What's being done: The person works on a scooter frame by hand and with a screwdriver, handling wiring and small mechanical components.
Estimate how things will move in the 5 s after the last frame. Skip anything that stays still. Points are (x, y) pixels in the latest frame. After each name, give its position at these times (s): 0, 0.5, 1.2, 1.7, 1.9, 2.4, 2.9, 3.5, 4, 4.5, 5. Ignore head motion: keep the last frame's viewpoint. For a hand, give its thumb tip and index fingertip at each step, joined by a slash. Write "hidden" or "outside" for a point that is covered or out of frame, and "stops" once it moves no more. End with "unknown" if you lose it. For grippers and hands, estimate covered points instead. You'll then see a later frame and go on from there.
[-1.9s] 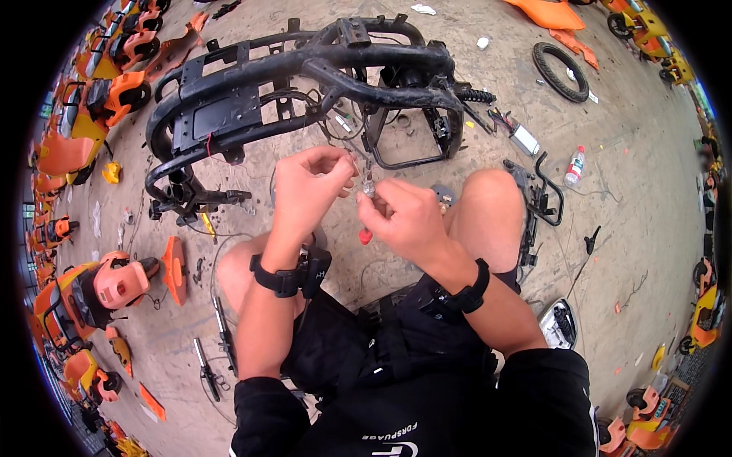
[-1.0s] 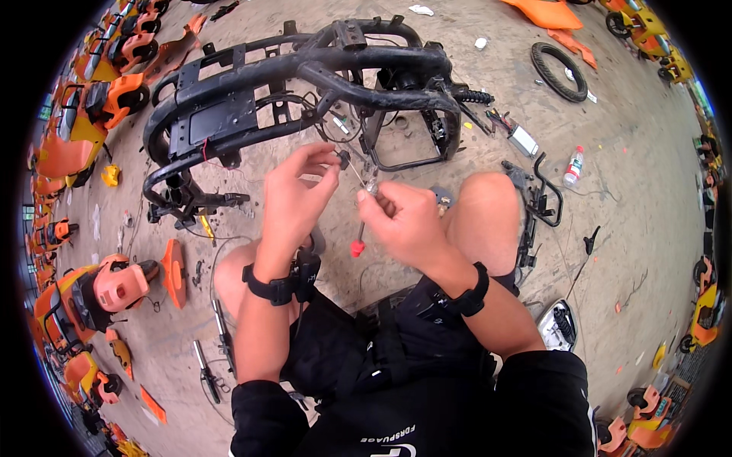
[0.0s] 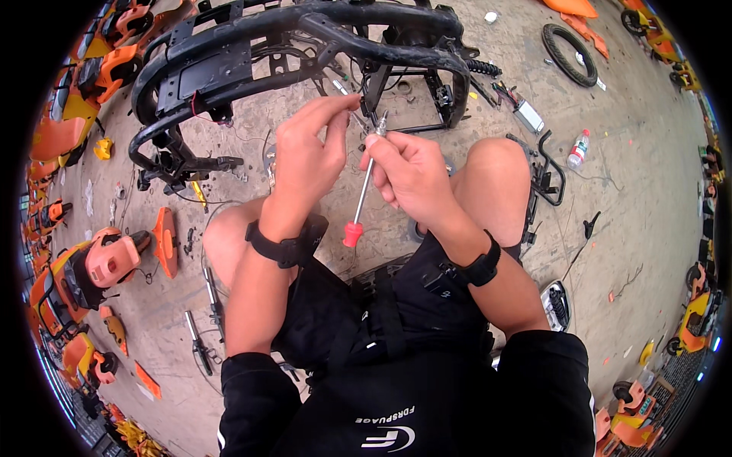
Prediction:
red-handled screwdriver: (365, 190) (374, 157) (324, 154) (311, 157) (326, 155) (335, 150) (340, 151) (336, 152) (338, 152) (347, 151) (359, 138)
left hand: (345, 111)/(354, 97) (367, 162)/(357, 150) (357, 168)/(335, 158) (303, 152)/(330, 168) (304, 144)/(349, 164) (316, 143)/(357, 161) (330, 151)/(354, 156) (329, 155)/(348, 161) (333, 153)/(348, 163) (348, 158)/(355, 161) (407, 173)/(386, 124)
right hand: (367, 139)/(365, 171) (372, 149)/(373, 170) (569, 118)/(537, 139) (582, 186)/(539, 198) (556, 180)/(517, 187) (522, 163)/(501, 181) (535, 183)/(509, 187) (546, 208)/(512, 201) (439, 133)/(433, 108) (442, 121)/(422, 111) (470, 165)/(353, 106)

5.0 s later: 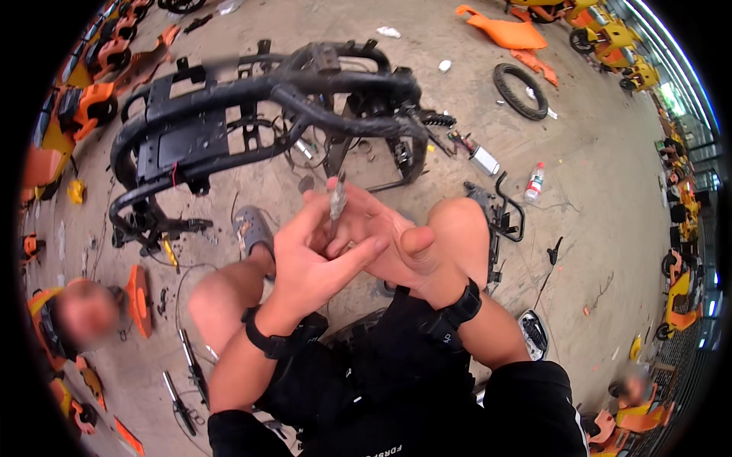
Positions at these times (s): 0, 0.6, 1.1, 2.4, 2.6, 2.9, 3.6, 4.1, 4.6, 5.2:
red-handled screwdriver: (335, 215) (333, 220) (331, 218) (332, 219) (331, 216) (330, 220) (275, 209) (284, 237) (281, 240) (289, 240)
left hand: (381, 245)/(359, 201) (376, 255)/(363, 199) (374, 249)/(358, 193) (377, 253)/(362, 204) (371, 252)/(360, 205) (360, 249)/(357, 206) (271, 211)/(312, 216) (254, 215)/(310, 241) (253, 219)/(302, 256) (262, 220)/(308, 254)
right hand: (438, 238)/(327, 182) (405, 234)/(311, 217) (406, 234)/(309, 213) (393, 242)/(310, 215) (383, 247)/(313, 209) (376, 252)/(314, 207) (385, 225)/(345, 205) (356, 216)/(342, 195) (342, 220)/(330, 197) (305, 218)/(287, 217)

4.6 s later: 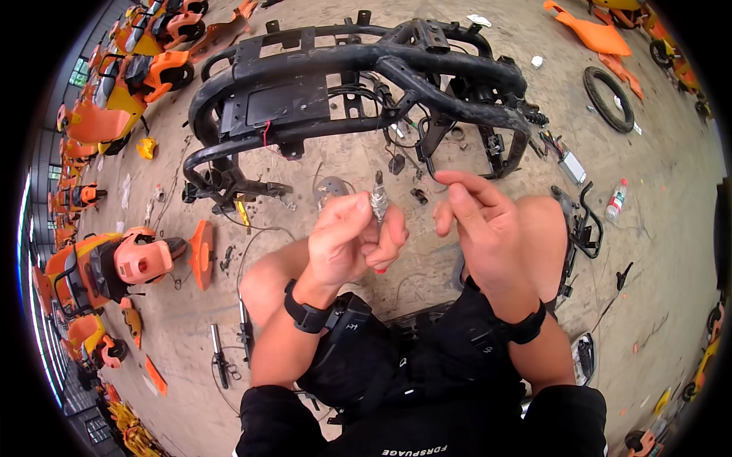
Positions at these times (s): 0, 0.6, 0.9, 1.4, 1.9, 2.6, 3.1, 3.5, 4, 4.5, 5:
red-handled screwdriver: (379, 217) (387, 218) (389, 218) (391, 220) (392, 220) (402, 219) (393, 221) (397, 218) (403, 197) (454, 202) (464, 211)
left hand: (352, 191)/(397, 236) (360, 193)/(404, 236) (362, 194)/(406, 235) (368, 190)/(403, 239) (371, 194)/(410, 229) (388, 202)/(413, 238) (383, 199)/(407, 234) (382, 200)/(404, 235) (440, 228)/(429, 198) (445, 214)/(459, 188) (445, 224)/(457, 204)
right hand: (445, 205)/(435, 179) (408, 198)/(388, 193) (409, 193)/(389, 188) (414, 191)/(393, 193) (427, 178)/(403, 183) (463, 193)/(465, 162) (581, 248)/(556, 253) (591, 295)/(558, 286) (571, 264)/(454, 152) (498, 245)/(456, 138) (527, 199)/(470, 226)

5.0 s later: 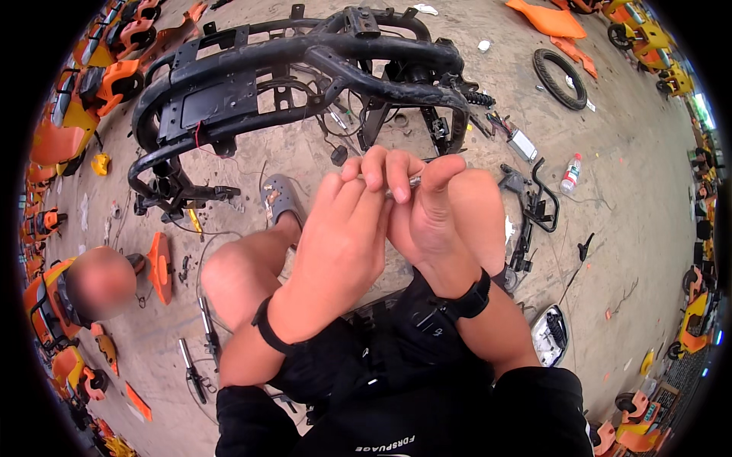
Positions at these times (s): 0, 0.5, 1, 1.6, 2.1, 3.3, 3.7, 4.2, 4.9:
red-handled screwdriver: (396, 191) (394, 188) (403, 201) (421, 199) (415, 201) stops
left hand: (377, 206)/(387, 184) (385, 206)/(388, 183) (399, 213)/(389, 202) (453, 248)/(472, 199) (468, 257)/(485, 227) (469, 267)/(479, 237) (464, 265)/(467, 257) (468, 261)/(478, 253) (455, 266)/(460, 261)
right hand: (458, 170)/(401, 205) (458, 145)/(370, 138) (471, 233)/(358, 178) (477, 211)/(375, 191) (402, 184)/(359, 190) (389, 205)/(357, 200) (414, 210)/(371, 200) (427, 216)/(375, 202) (404, 214)/(375, 207)

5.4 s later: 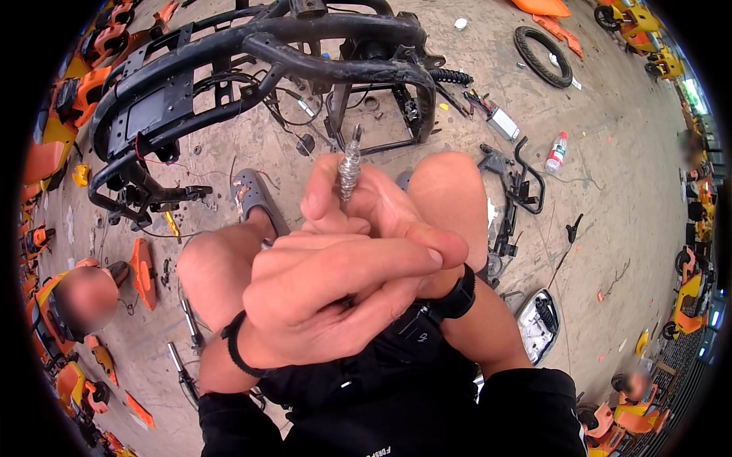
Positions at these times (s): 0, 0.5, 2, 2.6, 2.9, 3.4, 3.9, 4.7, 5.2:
red-handled screwdriver: (347, 198) (344, 200) (366, 191) (360, 199) (364, 205) (355, 208) (340, 198) (314, 209) (312, 209)
thin steel wire: hidden hidden hidden (354, 161) (355, 156) (346, 163) (328, 164) (310, 170) (309, 171)
left hand: (415, 270)/(421, 261) (403, 276)/(410, 273) (338, 197)/(317, 170) (347, 218)/(357, 224) (348, 224)/(360, 223) (359, 224)/(347, 208) (336, 209)/(334, 198) (321, 221)/(307, 216) (316, 222)/(304, 218)
right hand: (340, 219)/(301, 201) (333, 228)/(309, 205) (483, 139)/(328, 169) (467, 146)/(325, 138) (452, 131)/(377, 125) (400, 160)/(379, 148) (403, 135)/(391, 120) (303, 146)/(298, 132) (299, 150)/(293, 136)

